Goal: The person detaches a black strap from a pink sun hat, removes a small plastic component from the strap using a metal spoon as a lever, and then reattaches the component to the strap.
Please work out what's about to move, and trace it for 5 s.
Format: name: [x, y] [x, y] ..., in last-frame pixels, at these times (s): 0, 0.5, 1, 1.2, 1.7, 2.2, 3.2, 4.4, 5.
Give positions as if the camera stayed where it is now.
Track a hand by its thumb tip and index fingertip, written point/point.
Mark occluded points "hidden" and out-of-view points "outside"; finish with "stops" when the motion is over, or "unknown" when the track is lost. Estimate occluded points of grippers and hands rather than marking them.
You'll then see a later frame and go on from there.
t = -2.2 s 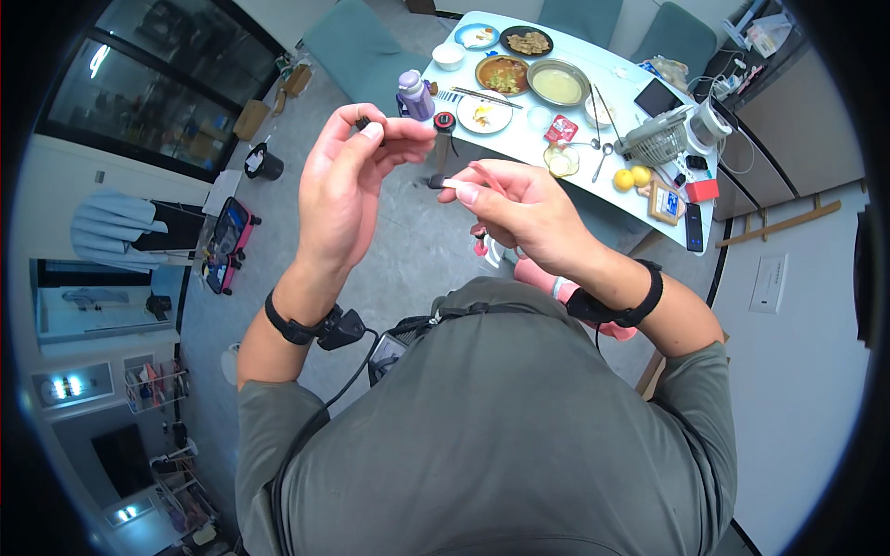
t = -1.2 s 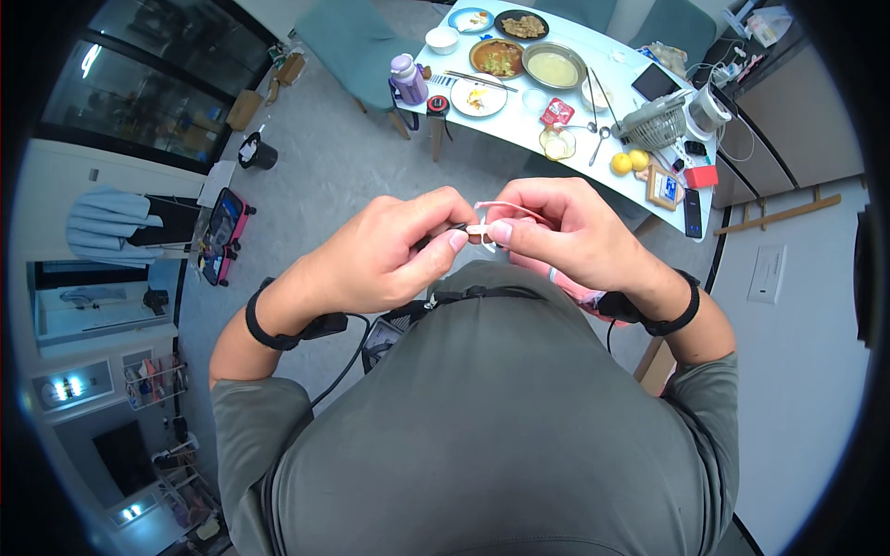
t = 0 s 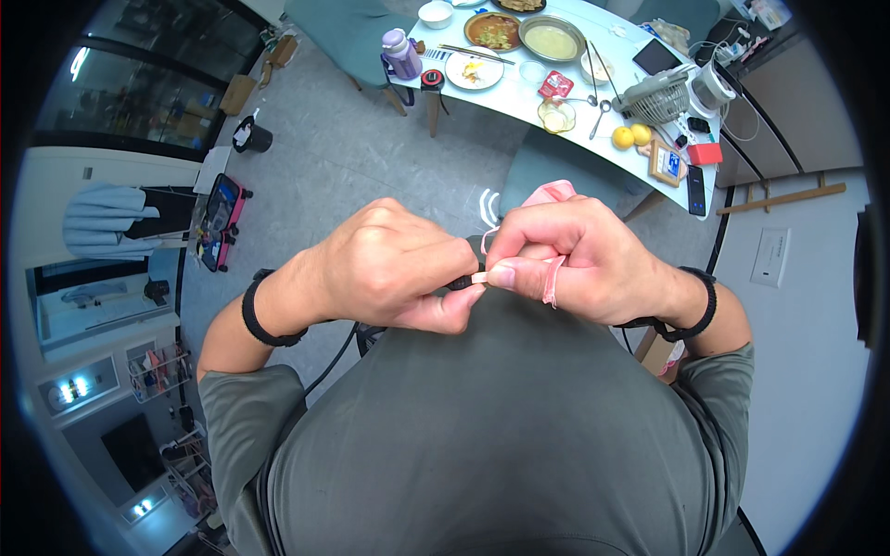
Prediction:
thin pink strap: [552, 275] [554, 273] [524, 179] [521, 176] [489, 196] [474, 202] [437, 191] [330, 237] [423, 182]
black plastic hook clip: [460, 282] [460, 278] [391, 188] [407, 188] [429, 206] [440, 216] [410, 203] [306, 241] [386, 213]
left hand: [466, 281]/[445, 276] [452, 277]/[440, 273] [411, 199]/[416, 198] [429, 202]/[450, 177] [441, 218]/[466, 201] [442, 231]/[459, 204] [387, 196]/[392, 182] [311, 249]/[302, 232] [386, 226]/[383, 198]
right hand: [502, 277]/[504, 279] [510, 269]/[510, 269] [542, 183]/[533, 191] [535, 172]/[524, 181] [503, 197]/[499, 206] [486, 205]/[490, 217] [419, 206]/[424, 203] [320, 246]/[324, 245] [402, 207]/[403, 223]

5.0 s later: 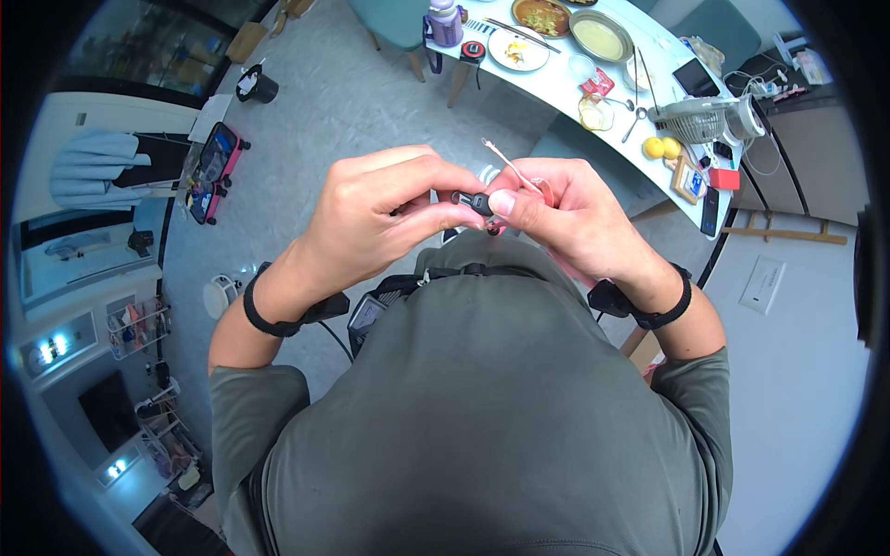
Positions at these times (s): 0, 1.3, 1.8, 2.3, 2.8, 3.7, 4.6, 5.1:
thin pink strap: [520, 177] [664, 148] [604, 63] [548, 21] [627, 80] [636, 106] [629, 105] [629, 105]
black plastic hook clip: [473, 203] [638, 141] [565, 52] [523, 16] [543, 55] [495, 104] [471, 131] [468, 123]
small black plastic buckle piece: hidden [596, 108] [519, 23] outside hidden hidden hidden hidden
left hand: [471, 218]/[475, 186] [635, 151]/[637, 132] [560, 57]/[565, 50] [513, 10]/[515, 12] [543, 45]/[541, 52] [492, 97]/[494, 102] [466, 125]/[469, 129] [460, 121]/[461, 120]
right hand: [496, 201]/[485, 216] [655, 151]/[639, 157] [580, 57]/[567, 71] [546, 19]/[532, 34] [653, 77]/[633, 88] [649, 100]/[639, 104] [628, 136]/[630, 134] [621, 131]/[625, 136]

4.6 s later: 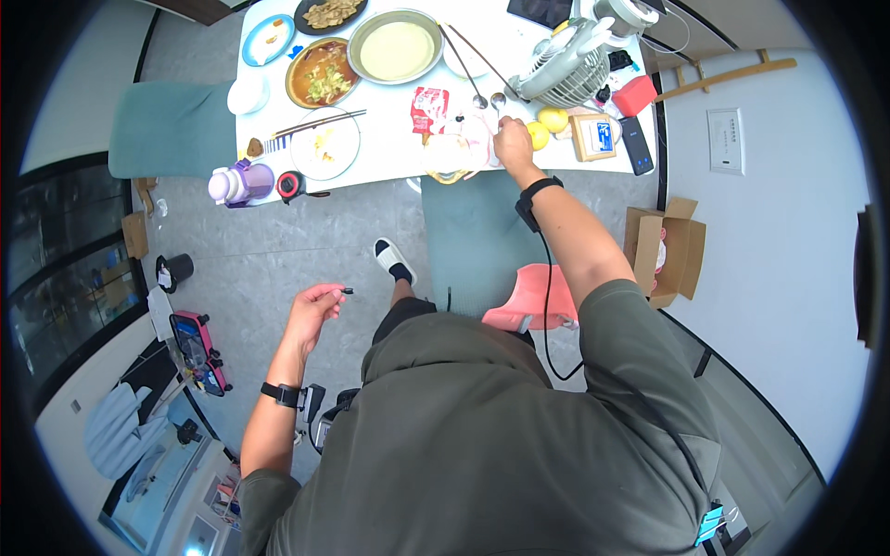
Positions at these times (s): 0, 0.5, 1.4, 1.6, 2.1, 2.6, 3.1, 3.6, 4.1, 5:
black plastic hook clip: [346, 291] [338, 293] [323, 244] [318, 349] [335, 458] [339, 481] [334, 488] [345, 493] [338, 523] [322, 492]
small black plastic buckle piece: hidden hidden hidden hidden [309, 470] [311, 486] [315, 495] [314, 496] [292, 518] [288, 502]
metal spoon: [499, 111] [496, 112] [444, 228] [377, 501] outside outside outside outside outside outside
left hand: [338, 292]/[343, 288] [331, 297]/[330, 295] [326, 258]/[334, 227] [326, 374]/[335, 335] [350, 480]/[327, 438] [359, 489]/[323, 475] [363, 497]/[318, 483] [344, 503]/[320, 477] [339, 531]/[311, 508] [334, 482]/[299, 503]
right hand: [501, 130]/[501, 123] [490, 127]/[499, 126] [460, 197]/[460, 181] [414, 411]/[419, 409] [389, 508]/outside [417, 525]/outside [395, 515]/[402, 539] [381, 499]/[396, 536] [399, 508]/outside [391, 542]/[390, 543]

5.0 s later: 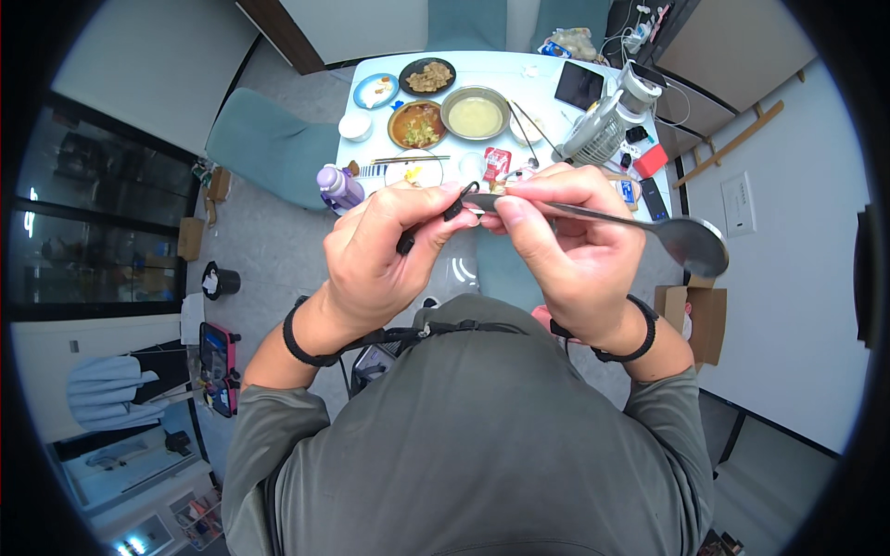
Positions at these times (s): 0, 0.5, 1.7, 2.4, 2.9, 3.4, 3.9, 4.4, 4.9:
black plastic hook clip: [458, 204] [452, 195] [456, 191] [454, 210] [456, 200] [465, 191] [404, 206] [390, 223] [395, 219]
small black plastic buckle piece: [405, 243] [402, 216] [407, 192] [400, 210] [408, 204] [382, 208] [366, 211] [359, 227] [362, 222]
metal spoon: [605, 218] [567, 171] [554, 180] [556, 183] [545, 184] [537, 165] [552, 198] [551, 189] [551, 189]
left hand: [460, 220]/[446, 191] [456, 205]/[449, 178] [442, 204]/[461, 175] [448, 230]/[465, 195] [443, 212]/[455, 186] [463, 204]/[468, 178] [400, 212]/[400, 195] [387, 225]/[387, 215] [392, 220]/[391, 211]
right hand: [513, 208]/[517, 186] [511, 178]/[503, 171] [493, 203]/[476, 202] [488, 217]/[469, 214] [495, 213]/[474, 214] [501, 182]/[492, 186] [548, 219]/[550, 226] [545, 197]/[544, 199] [531, 209]/[536, 206]

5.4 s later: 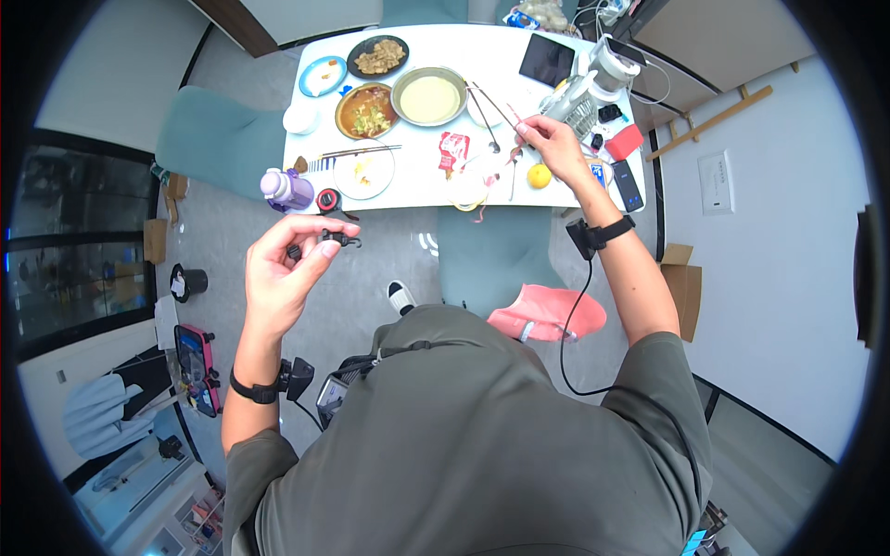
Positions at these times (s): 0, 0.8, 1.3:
thin pink strap: [509, 164] [481, 310] [450, 291]
black plastic hook clip: [339, 239] [330, 263] [312, 258]
small black plastic buckle piece: [293, 252] [294, 274] [270, 294]
left hand: [332, 244]/[333, 227] [330, 262]/[354, 252] [308, 268]/[328, 245]
right hand: [519, 128]/[516, 130] [461, 237]/[450, 236] [434, 263]/[447, 269]

